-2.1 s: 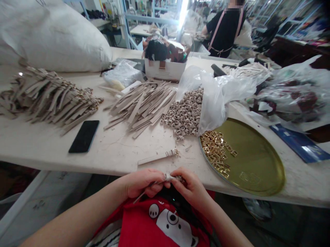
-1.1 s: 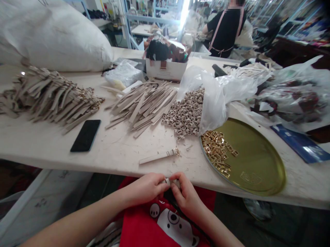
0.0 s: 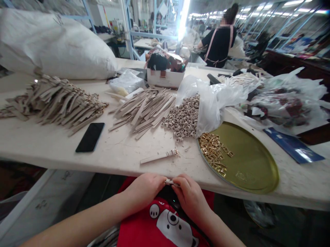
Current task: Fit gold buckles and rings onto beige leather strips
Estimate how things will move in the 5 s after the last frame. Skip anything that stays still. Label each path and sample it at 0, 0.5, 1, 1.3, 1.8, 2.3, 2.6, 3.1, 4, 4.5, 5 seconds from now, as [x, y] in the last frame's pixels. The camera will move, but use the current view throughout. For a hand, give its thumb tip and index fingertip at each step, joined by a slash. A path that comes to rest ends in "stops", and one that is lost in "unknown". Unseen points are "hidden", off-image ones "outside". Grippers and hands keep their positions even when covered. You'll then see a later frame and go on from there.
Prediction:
beige leather strip: [168, 182] [169, 178] [160, 151] [151, 159] [152, 158] [163, 156] [163, 156] [163, 156] [163, 156] [163, 156] hidden
beige leather strip: hidden hidden hidden hidden [142, 109] [163, 168] [157, 179] [145, 152] [162, 143] [177, 175] [174, 147]
small beige ring: hidden hidden hidden hidden hidden hidden hidden [176, 135] [168, 138] [180, 171] hidden
left hand: [165, 184]/[165, 187] [166, 178]/[166, 181] [159, 146]/[156, 151] [145, 124]/[143, 124] [142, 106]/[137, 108] [173, 154]/[167, 144] [170, 162]/[164, 149] [157, 140]/[158, 143] [165, 142]/[165, 152] [181, 179]/[182, 171] [178, 146]/[173, 156]
right hand: [175, 185]/[172, 186] [174, 180]/[176, 181] [164, 149]/[163, 143] [165, 149]/[163, 142] [170, 148]/[168, 142] [181, 143]/[179, 141] [177, 144]/[179, 147] [179, 136]/[178, 134] [172, 136]/[169, 135] [181, 174]/[177, 166] [218, 145]/[215, 147]

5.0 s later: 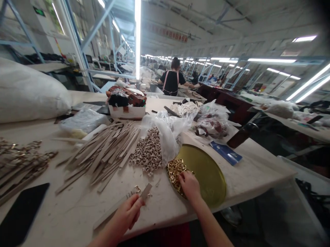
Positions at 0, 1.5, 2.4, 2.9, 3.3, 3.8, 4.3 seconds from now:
beige leather strip: [142, 198] [115, 194] [129, 212] [133, 204] [133, 209] [129, 208] [122, 200]
gold buckle: [180, 176] [122, 198] [126, 215] [132, 204] [128, 209] hidden hidden
left hand: [145, 197]/[143, 207] [120, 199]/[121, 203] [129, 218]/[131, 220] [134, 206]/[132, 213] [129, 212]/[126, 219] [129, 213]/[132, 212] [124, 200]/[124, 208]
right hand: [182, 175]/[181, 177] [121, 212]/[124, 192] [130, 212]/[130, 209] [134, 205]/[136, 205] [134, 210]/[136, 213] [143, 187]/[143, 192] [140, 185]/[141, 187]

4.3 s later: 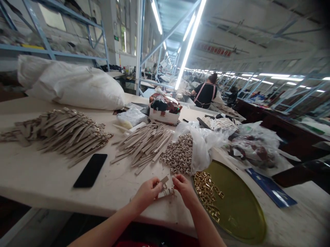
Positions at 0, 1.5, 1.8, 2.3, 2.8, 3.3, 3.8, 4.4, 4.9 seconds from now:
beige leather strip: [161, 183] [165, 185] [164, 203] [164, 199] [165, 199] [166, 207] [161, 197] [153, 196] [166, 192]
gold buckle: hidden [169, 191] [172, 193] [177, 196] hidden hidden hidden hidden hidden
small beige ring: [173, 178] [167, 188] [165, 200] [167, 199] hidden hidden hidden hidden hidden
left hand: [163, 184]/[160, 191] [164, 191]/[164, 188] [164, 198]/[160, 197] [166, 207]/[164, 205] [166, 205]/[166, 208] [165, 210]/[165, 216] [162, 193]/[158, 203] [157, 157]/[156, 156] [151, 178]/[147, 181]
right hand: [173, 178]/[173, 181] [174, 187]/[167, 190] [166, 199]/[164, 200] [171, 195]/[172, 193] [168, 199]/[167, 202] [170, 206]/[167, 208] [165, 190]/[162, 191] [161, 178]/[158, 182] [179, 170]/[173, 171]

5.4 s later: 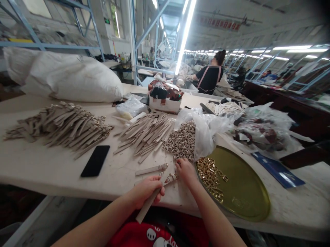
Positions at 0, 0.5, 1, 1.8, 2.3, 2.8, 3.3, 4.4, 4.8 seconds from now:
beige leather strip: [153, 196] [157, 184] [163, 176] [161, 180] [167, 175] [164, 174] [168, 175] [168, 187] [170, 186]
small beige ring: [176, 161] [177, 168] [172, 170] hidden hidden hidden hidden hidden hidden
gold buckle: hidden hidden hidden [197, 168] [192, 166] [177, 169] [175, 170] [166, 188] [167, 185]
left hand: [163, 187]/[165, 184] [163, 181]/[167, 181] [166, 174]/[166, 183] [165, 181]/[166, 185] [172, 177]/[171, 180] [175, 171]/[174, 173] [170, 173]/[170, 180] [170, 189]/[168, 195] [169, 188]/[162, 192]
right hand: [177, 164]/[177, 164] [175, 168]/[178, 172] [173, 169]/[173, 168] [193, 172]/[192, 174] [192, 167]/[192, 172] [176, 172]/[176, 174] [177, 170]/[178, 170] [170, 189]/[170, 190] [171, 188]/[171, 191]

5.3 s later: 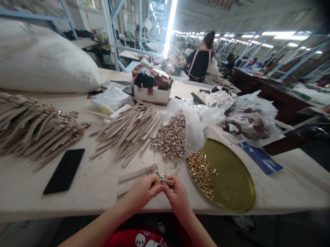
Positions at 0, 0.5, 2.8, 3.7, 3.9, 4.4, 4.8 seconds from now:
beige leather strip: [163, 182] [163, 176] [163, 200] [157, 217] [157, 214] [156, 209] [154, 208]
gold buckle: [159, 180] hidden [178, 190] hidden hidden hidden hidden
left hand: [163, 187]/[156, 191] [161, 177]/[161, 177] [166, 213]/[165, 199] [159, 227]/[162, 221] [160, 220]/[160, 217] [157, 210]/[159, 207] [156, 208]/[155, 204]
right hand: [161, 184]/[164, 186] [171, 170]/[169, 173] [174, 199]/[176, 197] [160, 216]/[159, 220] [162, 206]/[161, 210] [160, 204]/[159, 206] [159, 205]/[157, 207]

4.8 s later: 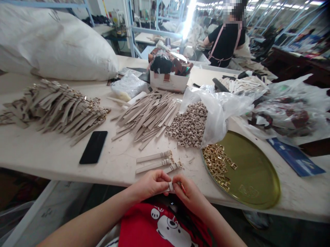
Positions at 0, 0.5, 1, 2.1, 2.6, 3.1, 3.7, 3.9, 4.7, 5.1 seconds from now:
beige leather strip: [170, 187] [162, 180] [155, 176] hidden hidden hidden hidden hidden hidden hidden
beige leather strip: hidden hidden hidden [157, 193] [170, 167] [163, 188] [173, 176] [175, 172] [179, 166] [167, 170]
small beige ring: hidden hidden hidden [183, 146] [183, 158] [182, 164] [177, 172] hidden hidden hidden
gold buckle: hidden hidden hidden hidden hidden hidden hidden hidden [191, 165] [175, 174]
left hand: [172, 186]/[171, 183] [166, 184]/[163, 187] [160, 137]/[158, 135] [168, 179]/[172, 173] [175, 167]/[175, 173] [173, 175]/[176, 181] [178, 179]/[176, 188] [180, 174]/[178, 175] [187, 171]/[185, 172] [174, 177]/[172, 178]
right hand: [174, 185]/[173, 186] [166, 178]/[163, 175] [165, 154]/[162, 152] [182, 148]/[182, 149] [185, 157]/[182, 154] [186, 165]/[185, 160] [182, 171]/[177, 171] [177, 173]/[175, 174] [193, 166]/[193, 165] [174, 182]/[174, 184]

